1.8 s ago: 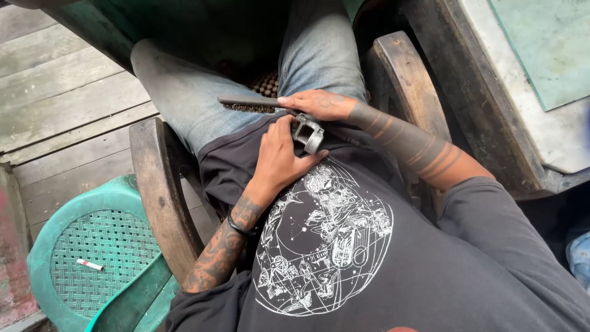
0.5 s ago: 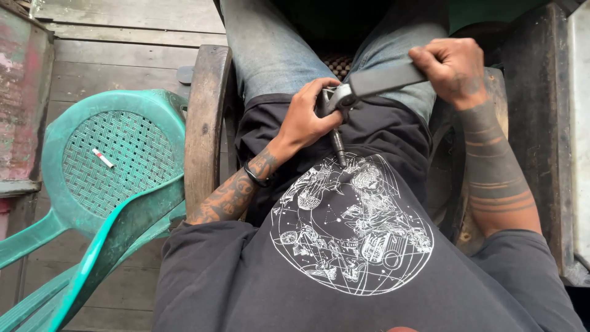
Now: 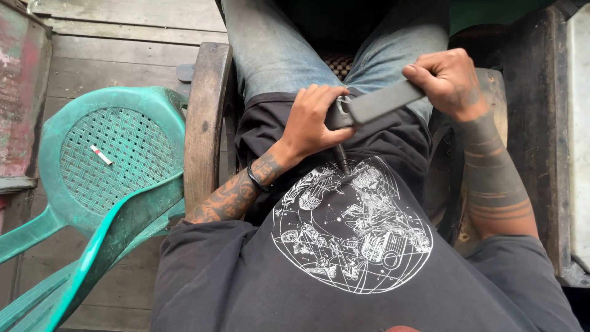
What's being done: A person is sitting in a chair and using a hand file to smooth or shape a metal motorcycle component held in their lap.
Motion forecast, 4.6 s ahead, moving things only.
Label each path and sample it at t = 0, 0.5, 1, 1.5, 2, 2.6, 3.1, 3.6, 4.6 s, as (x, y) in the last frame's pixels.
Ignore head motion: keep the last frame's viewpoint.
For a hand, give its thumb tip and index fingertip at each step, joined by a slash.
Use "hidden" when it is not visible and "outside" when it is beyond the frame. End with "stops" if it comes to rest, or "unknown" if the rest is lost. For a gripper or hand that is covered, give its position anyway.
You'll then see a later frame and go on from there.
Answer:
dark-handled wire brush: (406, 91) (424, 63) (453, 19) (383, 52) (377, 84) (394, 77) (389, 89) (377, 93) (365, 88)
metal motorcycle link arm with axle: (339, 117) (348, 120) (344, 116) (331, 102) (328, 96) (335, 100) (334, 101) (334, 109) (337, 114)
left hand: (354, 129)/(346, 95) (358, 129)/(342, 102) (355, 111)/(346, 110) (331, 90)/(326, 103) (336, 84)/(335, 78) (345, 94)/(339, 93) (345, 96)/(335, 98) (325, 84)/(332, 98) (329, 89)/(344, 84)
right hand: (405, 66)/(439, 86) (429, 37)/(470, 60) (464, 23)/(457, 48) (390, 81)/(395, 40) (387, 110)/(385, 78) (404, 104)/(402, 73) (402, 114)/(397, 82) (387, 112)/(384, 84) (376, 105)/(375, 72)

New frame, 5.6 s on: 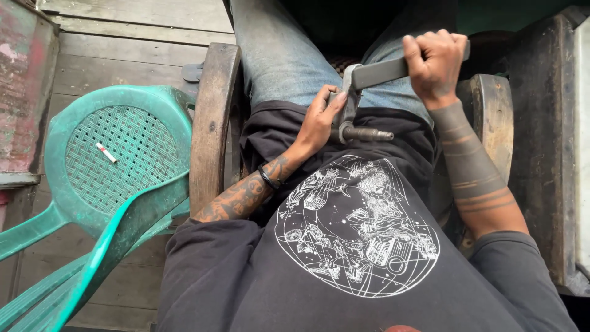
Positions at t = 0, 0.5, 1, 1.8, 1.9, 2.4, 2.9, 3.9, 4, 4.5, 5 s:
dark-handled wire brush: (410, 65) (384, 83) (411, 58) (388, 83) (380, 90) (414, 62) (378, 95) (402, 72) (381, 97) (374, 93) (395, 69)
metal motorcycle link arm with axle: (349, 109) (351, 115) (353, 111) (352, 118) (349, 117) (349, 114) (351, 113) (334, 112) (336, 117) (334, 110) (330, 102)
left hand: (342, 93)/(344, 101) (347, 103)/(348, 105) (346, 100)/(343, 108) (342, 101)/(343, 109) (343, 97)/(343, 108) (341, 95)/(340, 110) (341, 94)/(341, 106) (325, 88)/(332, 104) (327, 90)/(322, 111) (321, 81)/(319, 105) (314, 80)/(328, 90)
right hand: (406, 36)/(420, 66) (382, 55)/(394, 78) (414, 27)/(426, 60) (390, 54)/(399, 76) (382, 59)/(391, 81) (418, 32)/(430, 61) (369, 74)/(389, 86) (400, 49)/(419, 69) (370, 79)/(391, 88) (369, 65)/(383, 86) (394, 42)/(408, 69)

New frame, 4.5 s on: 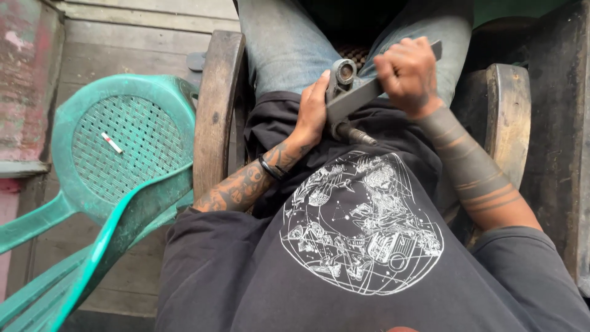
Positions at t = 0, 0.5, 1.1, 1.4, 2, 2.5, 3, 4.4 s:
dark-handled wire brush: (382, 84) (405, 59) (379, 88) (393, 73) (407, 60) (397, 69) (379, 83) (412, 76)
metal motorcycle link arm with axle: (339, 101) (335, 93) (340, 97) (335, 95) (327, 99) (325, 96) (333, 84) (346, 90)
left hand: (326, 71)/(324, 96) (320, 70)/(334, 81) (328, 75)/(328, 95) (322, 74)/(330, 91) (312, 76)/(314, 91) (305, 78)/(312, 88) (314, 63)/(336, 75) (338, 72)/(339, 84)
right hand: (378, 55)/(391, 77) (405, 29)/(418, 58) (375, 59)/(390, 81) (396, 41)/(407, 70) (402, 32)/(420, 60) (392, 41)/(415, 68) (373, 56)/(395, 79) (398, 46)/(421, 73)

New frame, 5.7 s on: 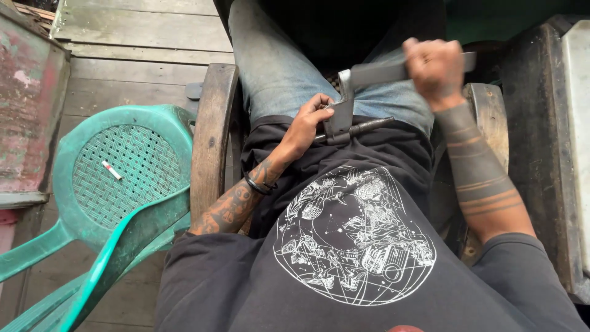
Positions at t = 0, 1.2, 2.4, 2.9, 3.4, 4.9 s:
dark-handled wire brush: (411, 68) (395, 96) (401, 97) (429, 65) (423, 80) (388, 109)
metal motorcycle link arm with axle: (341, 111) (349, 106) (350, 109) (352, 113) (355, 122) (346, 130)
left hand: (331, 109)/(332, 111) (349, 133)/(347, 100) (340, 135)/(344, 110) (341, 139)/(344, 112) (341, 143)/(350, 116) (311, 140)/(343, 114)
right hand: (408, 38)/(421, 70) (384, 69)/(404, 92) (395, 66)/(414, 90) (433, 32)/(445, 69) (420, 52)/(440, 86) (380, 96)/(396, 118)

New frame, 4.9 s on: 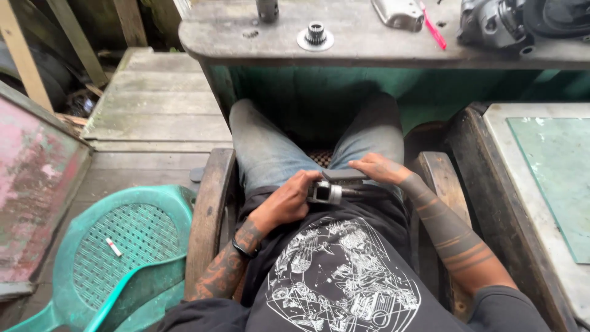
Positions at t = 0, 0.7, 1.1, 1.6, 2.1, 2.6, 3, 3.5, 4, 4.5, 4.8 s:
dark-handled wire brush: (360, 174) (353, 180) (355, 184) (358, 177) (350, 178) (348, 183) (362, 173) (377, 163) (369, 180) (360, 191) (365, 179)
metal motorcycle link arm with axle: (325, 192) (318, 197) (314, 204) (319, 206) (320, 208) (320, 211) (321, 207) (327, 209) (315, 217) (311, 217) (310, 221)
left hand: (297, 202)/(321, 178) (299, 205)/(304, 157) (297, 215)/(301, 183) (303, 189)/(306, 179) (302, 185)/(307, 178) (300, 192)/(309, 177) (304, 188)/(311, 175) (323, 194)/(315, 183) (331, 213)/(323, 189) (327, 207)/(316, 176) (327, 210)/(318, 166)
right hand: (351, 164)/(368, 181) (347, 168)/(363, 188) (351, 171)/(373, 190) (346, 163)/(369, 179) (341, 163)/(367, 173) (338, 168)/(363, 181) (350, 157)/(378, 168) (367, 141)/(383, 166) (360, 154)/(367, 180) (351, 165)/(370, 187) (359, 153)/(376, 177)

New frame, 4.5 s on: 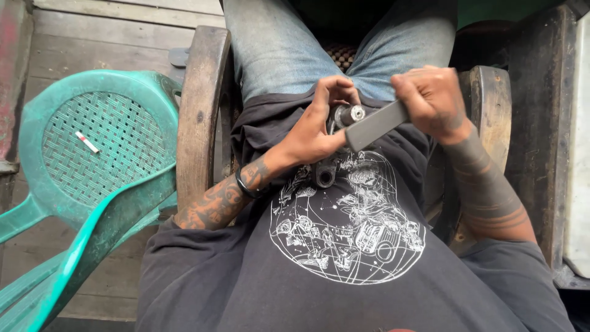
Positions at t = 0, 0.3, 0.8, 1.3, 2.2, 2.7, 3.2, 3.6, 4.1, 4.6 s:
dark-handled wire brush: (398, 113) (407, 96) (402, 80) (397, 98) (398, 103) (391, 51) (446, 48) (437, 53) (410, 67) (436, 64)
metal motorcycle link arm with axle: (334, 143) (331, 146) (331, 143) (327, 148) (330, 148) (295, 105) (322, 104) (334, 127) (335, 128) (339, 131)
left hand: (356, 131)/(351, 88) (354, 135)/(353, 72) (355, 135)/(353, 66) (359, 136)/(355, 114) (357, 139)/(354, 117) (282, 72)/(293, 65) (305, 62)/(334, 67) (323, 87)/(345, 109) (326, 90)/(348, 115) (332, 91)/(352, 119)
right hand: (396, 76)/(412, 110) (409, 58)/(421, 95) (400, 49)/(423, 86) (396, 63)/(420, 100) (392, 69)/(424, 103) (378, 80)/(371, 87) (396, 83)/(422, 77) (406, 87)/(410, 102) (416, 73)/(406, 53) (447, 62)/(437, 56)

